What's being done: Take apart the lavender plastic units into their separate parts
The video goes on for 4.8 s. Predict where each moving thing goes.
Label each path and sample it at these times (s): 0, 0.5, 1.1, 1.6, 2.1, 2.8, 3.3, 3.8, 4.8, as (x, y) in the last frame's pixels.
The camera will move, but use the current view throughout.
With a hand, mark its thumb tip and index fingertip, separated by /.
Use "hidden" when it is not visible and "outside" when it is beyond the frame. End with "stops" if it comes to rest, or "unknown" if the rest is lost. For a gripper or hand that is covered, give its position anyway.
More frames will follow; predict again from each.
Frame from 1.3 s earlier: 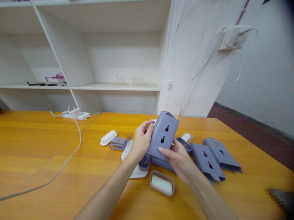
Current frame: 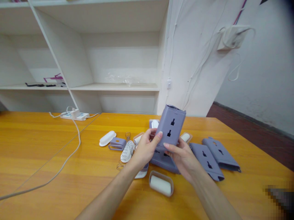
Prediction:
lavender housing with keyhole slots: (172, 125) (170, 122) (162, 123) (161, 122) (157, 116) (154, 121) (150, 126) (145, 123) (115, 119)
lavender end cap: (165, 147) (169, 143) (165, 144) (163, 142) (162, 143) (166, 143) (161, 149) (160, 147) (181, 135)
left hand: (162, 132)/(162, 131) (166, 138)/(162, 131) (161, 132)/(159, 130) (158, 129)/(158, 128) (156, 125)/(155, 123) (160, 134)/(156, 123) (134, 114)/(146, 118) (130, 114)/(131, 123) (111, 112)/(104, 121)
right hand: (165, 143)/(167, 131) (171, 139)/(171, 132) (163, 143)/(163, 132) (162, 141)/(162, 131) (162, 142)/(163, 131) (166, 144)/(166, 131) (160, 148)/(159, 137) (161, 145)/(160, 134) (182, 133)/(182, 126)

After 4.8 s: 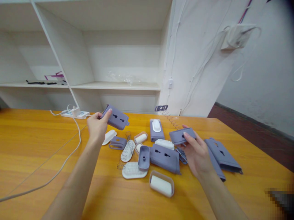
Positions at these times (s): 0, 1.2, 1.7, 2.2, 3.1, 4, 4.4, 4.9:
lavender housing with keyhole slots: (116, 118) (130, 131) (130, 133) (122, 133) stops
lavender end cap: (182, 136) (173, 137) (173, 138) (166, 139) (164, 146) stops
metal coil spring: (172, 120) (168, 121) (166, 122) (173, 123) (147, 119) (161, 144) (150, 138) hidden
small slotted lavender plate: (161, 108) (163, 107) (161, 110) (181, 111) (153, 109) (169, 141) (178, 137) (180, 145)
left hand: (112, 110)/(105, 120) (124, 126)/(117, 127) (123, 130)/(119, 135) (153, 131)/(151, 128) (144, 129)/(147, 127) (162, 140)/(160, 154) (152, 135)/(150, 145) (139, 131)/(134, 134)
right hand: (184, 134)/(184, 126) (176, 137)/(177, 129) (175, 136)/(175, 129) (166, 144)/(172, 134) (161, 149)/(166, 142) (166, 145)/(166, 137) (173, 138)/(175, 133) (179, 138)/(185, 138)

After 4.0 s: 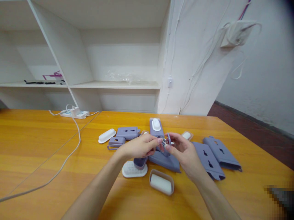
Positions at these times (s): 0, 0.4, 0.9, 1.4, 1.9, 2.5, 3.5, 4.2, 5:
metal coil spring: (161, 142) (149, 137) hidden hidden hidden hidden hidden hidden hidden
small slotted lavender plate: (169, 139) (177, 136) (180, 143) hidden hidden hidden hidden hidden hidden
lavender housing with perforated sides: (157, 130) (157, 130) (157, 130) (157, 130) (153, 127) (159, 118) (153, 117) (152, 122) (140, 123)
white oval brush head: (156, 125) (156, 125) (156, 125) (156, 125) (155, 123) (167, 117) (161, 120) (159, 119) (144, 116)
clear plastic roller cover: hidden hidden hidden hidden hidden hidden hidden (176, 123) (156, 133)
left hand: (162, 138)/(160, 152) (152, 134)/(150, 144) (139, 130)/(134, 133) (135, 126)/(134, 129) (142, 123)/(137, 131) (145, 122)/(141, 129) (150, 128)/(152, 117) (147, 116)/(146, 118) (147, 116)/(148, 117)
right hand: (166, 144)/(166, 135) (173, 137)/(175, 132) (179, 137)/(184, 137) (164, 127)/(167, 125) (148, 131)/(158, 122) (161, 121)/(169, 115) (170, 118)/(170, 116) (173, 116)/(170, 123) (155, 125)/(157, 129)

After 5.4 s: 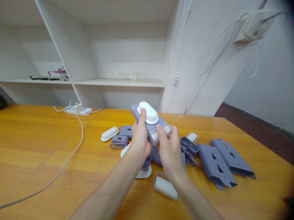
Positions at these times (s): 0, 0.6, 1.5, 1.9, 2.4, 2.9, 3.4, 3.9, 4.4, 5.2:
lavender housing with perforated sides: (149, 123) (149, 125) (149, 127) (149, 127) (150, 126) (150, 125) (150, 126) (152, 125) stops
white oval brush head: (148, 112) (148, 115) (148, 119) (148, 120) (149, 118) (150, 117) (150, 119) (150, 118) (152, 119) (153, 119)
clear plastic roller cover: (161, 134) (182, 149) (172, 147) (173, 147) (172, 144) stops
white lint roller: (160, 134) (157, 135) (154, 136) (153, 136) (159, 135) (165, 133) (163, 136) (162, 134) (164, 136) (165, 138)
right hand: (160, 126)/(162, 128) (181, 150)/(190, 152) (170, 152)/(171, 154) (169, 150)/(168, 149) (159, 137)/(163, 127) (159, 140)/(168, 128) (157, 140)/(167, 135) (155, 139)/(166, 133) (156, 144)/(161, 121) (160, 147)/(159, 122)

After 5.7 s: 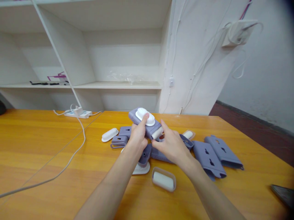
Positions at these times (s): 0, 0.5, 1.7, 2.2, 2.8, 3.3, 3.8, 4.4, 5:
white oval brush head: (145, 117) (143, 115) (143, 118) (146, 118) (150, 118) (146, 119) (142, 117) (137, 114) (141, 115)
white lint roller: (158, 133) (156, 129) (157, 129) (159, 132) (162, 135) (159, 136) (156, 127) (171, 136) (167, 141)
left hand: (149, 113)/(146, 114) (145, 110)/(144, 113) (146, 115)/(145, 117) (150, 115)/(149, 118) (154, 116)/(151, 118) (150, 116)/(149, 119) unknown
right hand: (155, 139)/(156, 124) (154, 138)/(154, 128) (155, 137)/(156, 122) (157, 139)/(157, 119) (156, 144)/(154, 122) (157, 144)/(154, 120) (157, 136)/(152, 125) (166, 138)/(169, 135) (166, 141)/(169, 139)

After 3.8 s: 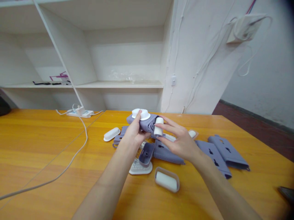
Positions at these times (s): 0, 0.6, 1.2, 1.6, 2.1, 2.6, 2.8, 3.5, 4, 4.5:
lavender housing with perforated sides: (146, 124) (144, 121) (147, 123) (152, 126) (163, 141) (166, 142) (166, 142) (161, 142) (158, 136) (154, 127)
white oval brush head: (145, 116) (140, 114) (143, 115) (150, 115) (167, 126) (169, 127) (169, 128) (167, 130) (162, 124) (163, 123)
white lint roller: (159, 126) (174, 135) (170, 140) (171, 143) stops
right hand: (160, 136)/(155, 125) (169, 138)/(172, 135) (169, 141)/(172, 138) (165, 126)/(167, 117) (168, 138)/(169, 110) (166, 136)/(169, 111) (165, 138)/(169, 111) (163, 140)/(165, 116) (160, 135)/(163, 115) (160, 130)/(164, 114)

